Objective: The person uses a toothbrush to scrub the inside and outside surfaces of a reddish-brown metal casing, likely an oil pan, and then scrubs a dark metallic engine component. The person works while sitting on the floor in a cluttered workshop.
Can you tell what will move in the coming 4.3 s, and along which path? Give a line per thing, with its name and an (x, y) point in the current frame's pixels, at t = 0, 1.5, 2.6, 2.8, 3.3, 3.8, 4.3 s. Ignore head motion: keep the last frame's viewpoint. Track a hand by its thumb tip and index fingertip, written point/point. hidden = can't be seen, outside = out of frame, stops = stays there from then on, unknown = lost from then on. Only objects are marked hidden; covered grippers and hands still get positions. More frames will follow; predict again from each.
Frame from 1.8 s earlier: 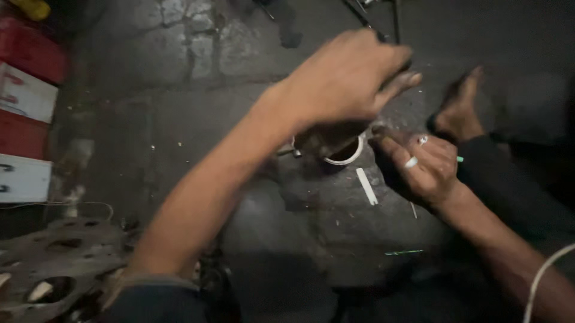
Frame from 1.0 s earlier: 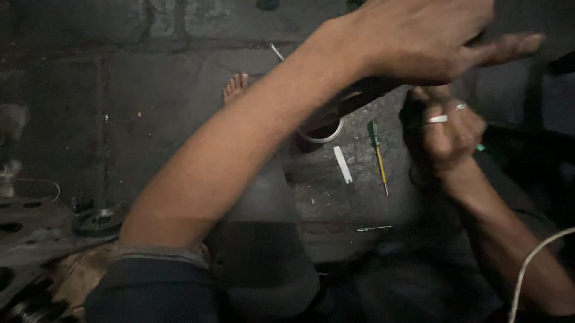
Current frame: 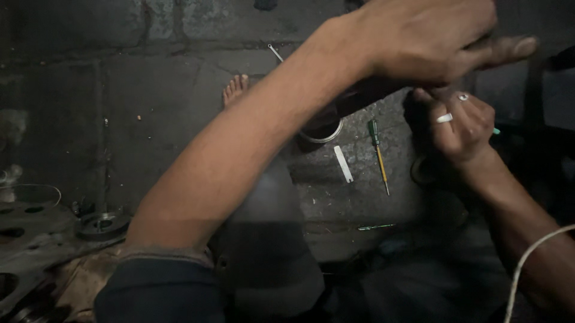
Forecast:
dark metal engine casing with reddish-brown interior: (359, 97) (357, 92) (362, 92) (367, 89) (401, 108) (346, 114) (327, 115)
green toothbrush: (492, 130) hidden (474, 153) (453, 153) (407, 153) (368, 154) (358, 160)
left hand: (514, 55)/(436, 63) (509, 45)/(430, 53) (521, 43)/(435, 52) (530, 47)/(445, 53) (463, 111)/outside (304, 165)/(328, 113) (295, 162)/(310, 126)
right hand: (424, 87)/(435, 93) (378, 107)/(394, 97) (432, 90)/(439, 87) (440, 94)/(441, 90) (406, 121)/(412, 116) (360, 151)/(364, 148) (345, 157)/(352, 152)

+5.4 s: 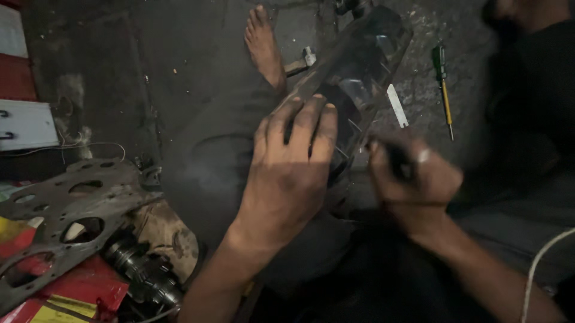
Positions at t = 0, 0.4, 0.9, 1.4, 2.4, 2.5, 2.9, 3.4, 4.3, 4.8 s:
green toothbrush: (395, 157) (392, 163) (388, 171) (384, 179) (387, 168) (383, 179) (389, 153) hidden hidden (406, 104)
left hand: (319, 147)/(328, 106) (319, 147)/(328, 106) (322, 147)/(327, 106) (320, 152)/(328, 107) (319, 153)/(327, 109) (319, 152)/(327, 109) (319, 151)/(327, 108) (318, 148)/(325, 107) (314, 153)/(325, 110) (307, 154)/(324, 110)
right hand: (372, 154)/(383, 146) (367, 164)/(371, 150) (369, 174)/(370, 148) (367, 168)/(383, 153) (371, 153)/(376, 141) (370, 151)/(375, 139) (374, 146)/(377, 133) (375, 132)/(381, 123) (386, 111)/(391, 100) (391, 99)/(395, 88)

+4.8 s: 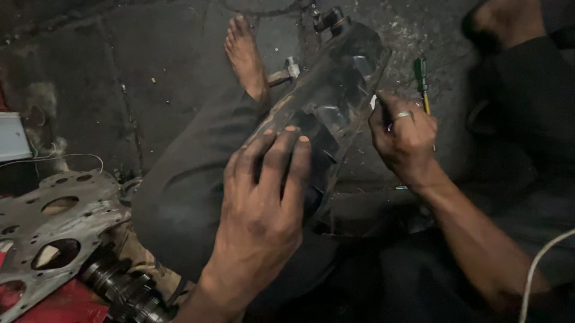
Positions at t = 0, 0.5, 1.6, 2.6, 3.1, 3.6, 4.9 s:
green toothbrush: (387, 121) (385, 113) (389, 90) (394, 91) (400, 76) (401, 78) (380, 144)
left hand: (288, 184)/(301, 141) (284, 185)/(299, 140) (276, 189)/(296, 144) (283, 185)/(294, 145) (275, 189)/(292, 141) (276, 187)/(294, 139) (285, 181)/(296, 135)
right hand: (372, 116)/(376, 106) (376, 109)/(380, 96) (381, 85)/(387, 73) (387, 78)/(392, 72) (388, 77)/(391, 77) (388, 81)/(391, 80) (362, 127)/(372, 123)

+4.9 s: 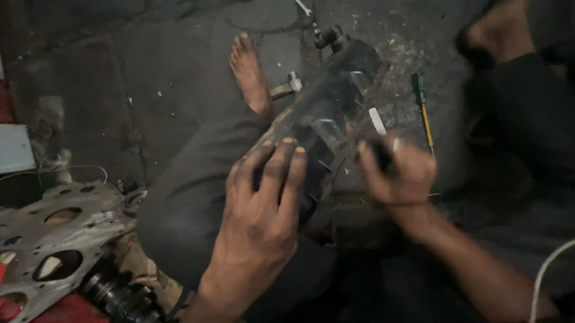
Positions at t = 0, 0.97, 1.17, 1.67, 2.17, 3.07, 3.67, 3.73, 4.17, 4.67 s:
dark metal engine casing with reddish-brown interior: (319, 126) (312, 124) (317, 121) (351, 105) (337, 133) (326, 60) (333, 113) (338, 116) hidden hidden
green toothbrush: (378, 154) (374, 175) (363, 207) hidden hidden (392, 135) (394, 96) (399, 100) (403, 106) (399, 110)
left hand: (286, 191)/(299, 146) (297, 186)/(302, 142) (296, 190)/(301, 146) (324, 150)/(311, 86) (367, 0)/outside outside/(220, 43) (360, 155)/(328, 120) (358, 162)/(329, 130) unknown
right hand: (361, 138)/(369, 135) (349, 170)/(360, 172) (346, 186)/(357, 179) (380, 133)/(380, 126) unknown

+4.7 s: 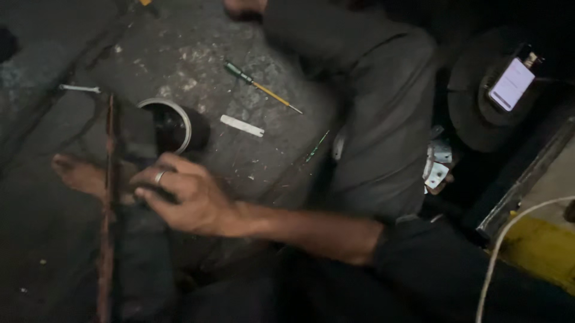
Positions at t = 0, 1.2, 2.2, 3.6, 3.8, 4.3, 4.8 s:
dark metal engine casing with reddish-brown interior: hidden (53, 265) (57, 267) (88, 251) (90, 250) (84, 254) (89, 255)
green toothbrush: (155, 190) (146, 238) (134, 249) (193, 144) (158, 154) (159, 168) (161, 184)
right hand: (140, 198)/(135, 186) (117, 232)/(103, 228) (118, 265)/(100, 259) (201, 203)/(166, 217) (187, 201)/(161, 226) (197, 221)/(171, 239) (187, 230)/(165, 248)

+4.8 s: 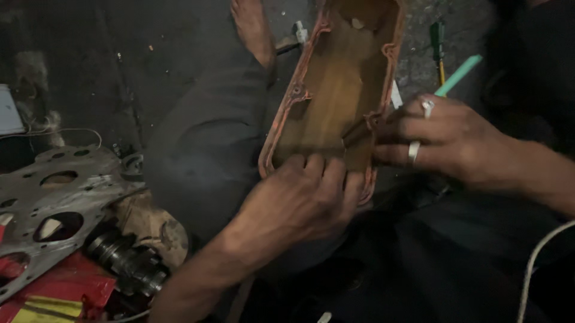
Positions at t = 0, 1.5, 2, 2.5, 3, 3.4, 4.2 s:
dark metal engine casing with reddish-brown interior: (338, 88) (342, 83) (344, 69) (301, 168) (305, 140) stops
green toothbrush: (445, 90) (438, 78) (456, 62) (485, 68) (553, 75) (551, 73) (554, 56)
left hand: (352, 186)/(326, 191) (362, 182)/(327, 185) (347, 146)/(316, 139) (422, 159)/(364, 100) (402, 97)/(399, 57) (447, 101)/(397, 62) (470, 70)/(410, 54)
right hand: (402, 145)/(373, 140) (385, 169)/(371, 166) (387, 152)/(374, 142) (407, 139)/(384, 122) (416, 149)/(379, 122) (394, 152)/(391, 132) (409, 134)/(390, 130)

